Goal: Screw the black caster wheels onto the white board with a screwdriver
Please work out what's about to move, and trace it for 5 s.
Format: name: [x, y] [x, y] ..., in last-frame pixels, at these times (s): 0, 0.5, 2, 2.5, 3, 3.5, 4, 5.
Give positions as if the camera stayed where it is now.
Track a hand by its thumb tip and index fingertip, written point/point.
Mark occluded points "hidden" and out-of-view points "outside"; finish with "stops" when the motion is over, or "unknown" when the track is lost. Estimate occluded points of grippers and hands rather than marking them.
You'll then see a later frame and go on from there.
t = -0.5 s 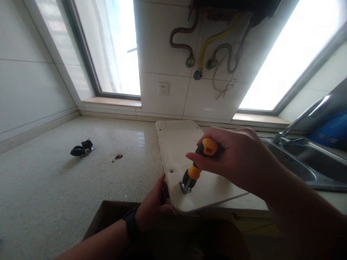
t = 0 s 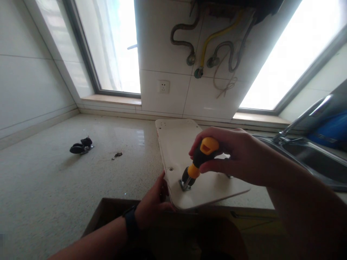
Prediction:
orange and black screwdriver: [195, 168] [199, 172] [229, 185] [230, 180] [230, 175] [231, 171] [228, 174] [226, 177]
white board: [192, 160] [193, 161] [209, 162] stops
black caster wheel: [188, 178] [188, 178] [214, 186] [210, 183] stops
small screw: hidden hidden hidden hidden hidden [123, 158] [147, 165] [169, 178]
left hand: [179, 211]/[169, 168] [180, 213]/[171, 169] [192, 218]/[183, 178] [124, 161]/[123, 156] [113, 159]/[112, 157] [126, 158]/[124, 157] [147, 163]/[145, 162] [170, 182]/[166, 179]
right hand: [196, 170]/[196, 153] [189, 158]/[212, 154] [223, 192]/[213, 180] unknown

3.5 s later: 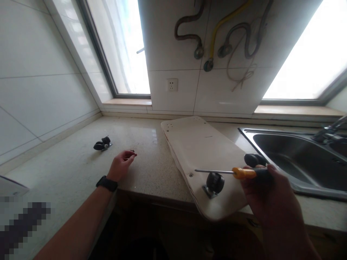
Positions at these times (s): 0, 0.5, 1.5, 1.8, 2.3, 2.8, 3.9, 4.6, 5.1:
orange and black screwdriver: [241, 173] [237, 177] [235, 179] [232, 183] [231, 184] [231, 186] [261, 195] [284, 197] [244, 172]
small screw: [133, 155] [153, 162] [172, 176] [180, 184] [183, 186] [185, 188] [198, 187] [213, 179] [202, 193]
left hand: [136, 155]/[135, 154] [152, 160]/[151, 159] [171, 179]/[168, 176] [178, 188]/[179, 186] [182, 191]/[184, 189] [183, 192]/[184, 190] [186, 198]/[193, 183] [183, 180]/[190, 169] [174, 197]/[180, 182]
right hand: [265, 164]/[260, 164] [262, 166]/[260, 170] [262, 168]/[257, 170] [260, 171]/[254, 174] [265, 172]/[258, 174] [264, 174]/[257, 175] [302, 193]/[298, 192] [345, 200]/outside [279, 143]/[285, 136]

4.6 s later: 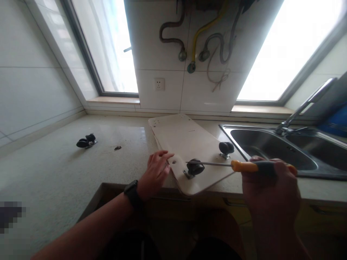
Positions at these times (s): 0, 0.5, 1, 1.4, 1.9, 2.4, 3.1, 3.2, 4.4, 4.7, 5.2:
orange and black screwdriver: [239, 166] [205, 142] [182, 145] [184, 147] [184, 143] [188, 142] [189, 141] [188, 142] [188, 144] stops
small screw: [191, 161] [176, 164] [166, 168] [168, 171] [174, 171] [174, 170] [176, 172] [175, 173] stops
left hand: [166, 165]/[173, 156] [159, 184]/[165, 170] [161, 189]/[166, 177] [161, 188]/[166, 177] [161, 189]/[167, 178] [161, 188]/[166, 177] [161, 188]/[166, 178] [161, 188]/[166, 178] [163, 200]/[178, 190] stops
right hand: [272, 161]/[276, 164] [222, 117]/[226, 112] [185, 123]/[186, 117] [185, 126]/[189, 118] [188, 131]/[181, 109] [190, 130]/[189, 108] [191, 128]/[188, 100] [187, 132]/[189, 108] [181, 127]/[195, 117] [188, 127]/[182, 110] [181, 123]/[191, 119]

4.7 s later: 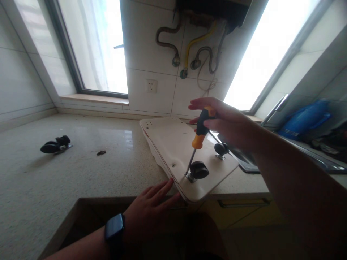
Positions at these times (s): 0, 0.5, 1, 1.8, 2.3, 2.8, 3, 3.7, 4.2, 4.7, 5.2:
right hand: [200, 122]/[191, 104] [192, 118]/[199, 115] [193, 120]/[208, 112] [195, 119]/[205, 118] [194, 117]/[209, 118] [194, 129]/[202, 116] [189, 123]/[203, 114] [191, 123]/[202, 119] [191, 123]/[205, 119] [189, 130]/[197, 118] [204, 132]/[189, 108]

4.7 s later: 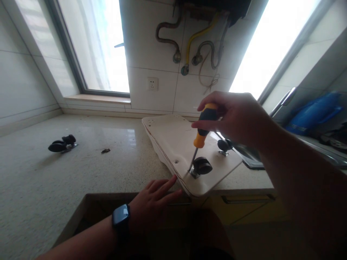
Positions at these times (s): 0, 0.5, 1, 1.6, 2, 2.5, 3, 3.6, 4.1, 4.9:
orange and black screwdriver: [200, 140] [198, 139] [202, 138] [201, 137] [198, 138] [199, 139] [211, 126] [230, 192] [235, 219] [248, 192]
black caster wheel: [202, 167] [202, 167] [202, 167] [202, 167] [202, 167] [202, 167] [202, 167] [199, 164] [190, 165] [156, 161]
left hand: [162, 205]/[181, 192] [162, 204]/[181, 191] [162, 205]/[180, 189] [162, 205]/[178, 184] [161, 207]/[177, 183] [162, 206]/[178, 183] [161, 207]/[177, 183] [162, 206]/[177, 183] [163, 206]/[178, 183] [166, 196]/[172, 172]
right hand: [191, 125]/[199, 113] [206, 126]/[191, 103] [196, 117]/[209, 110] [193, 123]/[213, 113] [200, 129]/[193, 108] [189, 129]/[204, 109] [218, 106]/[227, 91] [212, 161]/[212, 161] [213, 179]/[213, 180] [248, 167]/[245, 161]

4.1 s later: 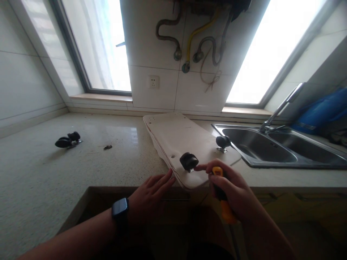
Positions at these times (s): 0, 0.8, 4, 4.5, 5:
orange and black screwdriver: [227, 212] [246, 188] [211, 135] stops
black caster wheel: [189, 161] [154, 156] stops
left hand: [161, 199]/[175, 178] [163, 190]/[168, 167] [106, 148]/[104, 150] [106, 148]/[105, 150] [107, 145]/[106, 146]
right hand: [208, 174]/[208, 175] [246, 164]/[244, 158] [223, 128]/[218, 130] stops

